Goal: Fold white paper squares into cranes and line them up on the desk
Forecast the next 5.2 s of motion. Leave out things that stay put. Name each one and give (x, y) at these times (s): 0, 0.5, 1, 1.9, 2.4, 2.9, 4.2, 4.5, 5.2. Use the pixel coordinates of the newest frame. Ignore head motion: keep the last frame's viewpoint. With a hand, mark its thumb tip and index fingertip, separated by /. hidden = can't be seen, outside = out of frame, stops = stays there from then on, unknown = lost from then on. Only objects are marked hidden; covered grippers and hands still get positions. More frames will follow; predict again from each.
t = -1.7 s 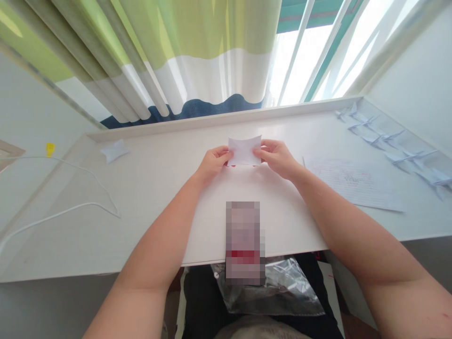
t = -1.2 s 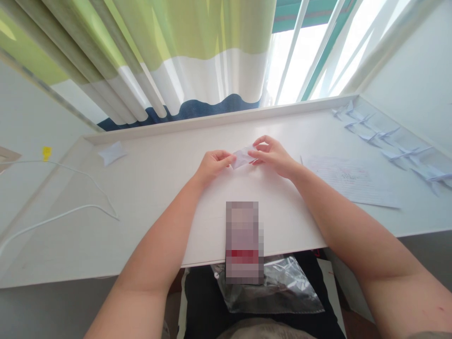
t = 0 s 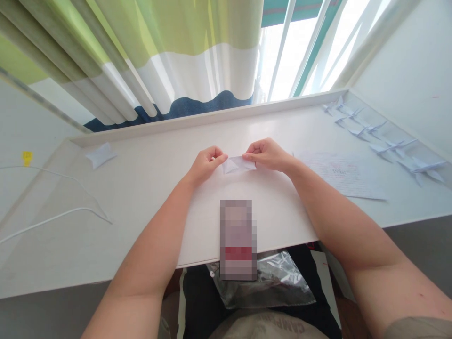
white paper square: (239, 165) (233, 153) (237, 153) (235, 152) (238, 160) (239, 168) (236, 159) (234, 157) (236, 153)
left hand: (233, 156)/(224, 163) (230, 149)/(224, 156) (234, 148)/(228, 156) (237, 152)/(234, 153) (230, 152)/(228, 159) (240, 161)/(233, 162) (237, 159)/(226, 165) (234, 158)/(225, 165) (231, 157)/(227, 157)
right hand: (238, 159)/(248, 162) (243, 148)/(241, 137) (242, 151)/(241, 141) (239, 155)/(239, 154) (240, 149)/(247, 154) (235, 161)/(242, 165) (236, 157)/(245, 160) (238, 155)/(251, 160) (242, 151)/(248, 151)

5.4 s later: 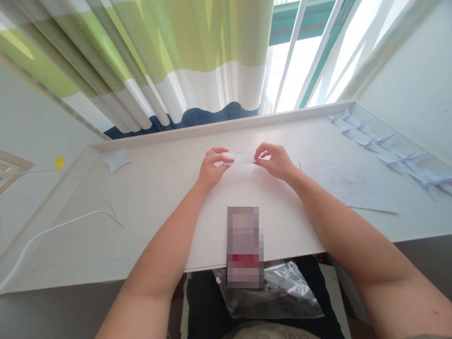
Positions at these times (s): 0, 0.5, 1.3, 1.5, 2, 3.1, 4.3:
left hand: (235, 163)/(233, 163) (231, 167)/(235, 157) (240, 154)/(235, 159) (239, 154)/(235, 159) (233, 152)/(235, 156) (239, 154)/(238, 158) (239, 158)/(232, 160)
right hand: (251, 159)/(256, 158) (245, 157)/(250, 154) (243, 155)/(251, 164) (244, 155)/(250, 162) (248, 159)/(249, 160) (244, 162)/(248, 151) (245, 158)/(250, 152)

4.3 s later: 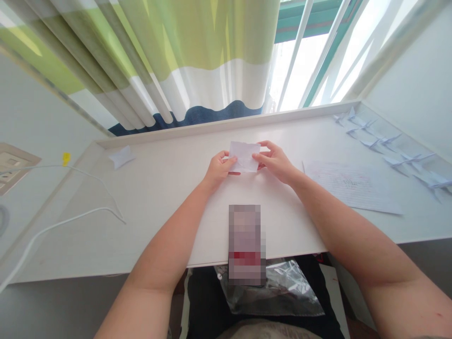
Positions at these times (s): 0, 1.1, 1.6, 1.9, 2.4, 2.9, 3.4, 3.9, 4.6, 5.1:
left hand: (242, 156)/(235, 158) (242, 156)/(236, 155) (234, 155)/(236, 149) (240, 154)/(235, 144) (242, 157)/(238, 150) (240, 156)/(235, 149) (242, 158)/(240, 151) (244, 156)/(240, 148) (246, 154)/(242, 153) (243, 152)/(239, 152)
right hand: (249, 156)/(253, 151) (252, 157)/(254, 152) (260, 142)/(253, 149) (255, 155)/(254, 148) (254, 156)/(253, 139) (252, 155)/(251, 150) (252, 158)/(248, 152) (252, 156)/(250, 147) (248, 155)/(249, 151) (246, 154)/(245, 150)

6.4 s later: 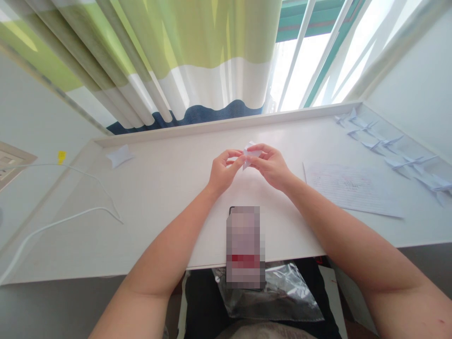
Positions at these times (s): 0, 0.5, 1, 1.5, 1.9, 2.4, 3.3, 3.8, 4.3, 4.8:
left hand: (245, 155)/(243, 159) (246, 155)/(237, 151) (246, 156)/(242, 148) (244, 155)/(240, 149) (245, 156)/(240, 153) (239, 151)/(237, 148) (246, 156)/(243, 154) (244, 157)/(241, 158) (245, 157)/(238, 159) (251, 160)/(242, 162)

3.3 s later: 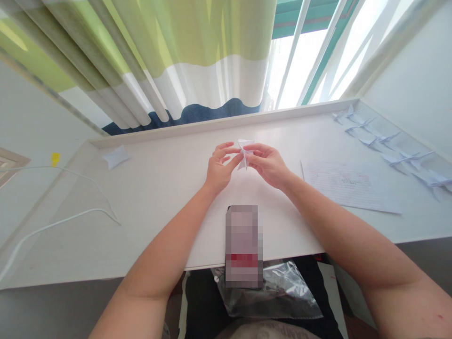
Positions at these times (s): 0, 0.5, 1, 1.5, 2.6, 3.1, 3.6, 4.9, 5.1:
right hand: (243, 156)/(243, 151) (242, 156)/(244, 154) (241, 158)/(242, 156) (243, 154)/(246, 153) (246, 154)/(248, 150) (245, 154)/(246, 150) (243, 152)/(244, 153) (242, 154)/(246, 145) (245, 153)/(243, 141)

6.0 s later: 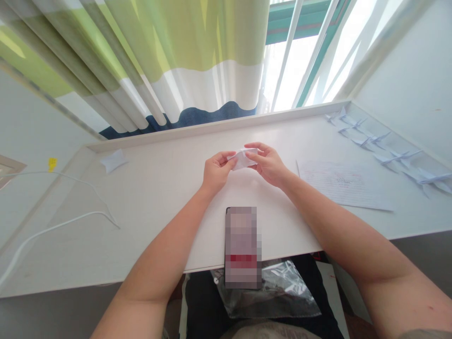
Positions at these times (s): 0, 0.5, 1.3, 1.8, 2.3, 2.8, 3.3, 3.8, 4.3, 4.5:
left hand: (241, 158)/(235, 155) (240, 163)/(237, 157) (236, 164)/(236, 157) (240, 167)/(240, 155) (234, 164)/(238, 152) (234, 162)/(233, 162) (232, 161)/(232, 159) (235, 164)/(232, 163) (240, 164)/(238, 163) (237, 162)/(236, 163)
right hand: (244, 154)/(245, 149) (240, 157)/(242, 151) (241, 156)/(241, 152) (244, 152)/(245, 149) (245, 150)/(247, 149) (245, 149)/(247, 151) (247, 148)/(251, 150) (249, 146)/(253, 138) (244, 152)/(248, 154) (245, 152)/(247, 154)

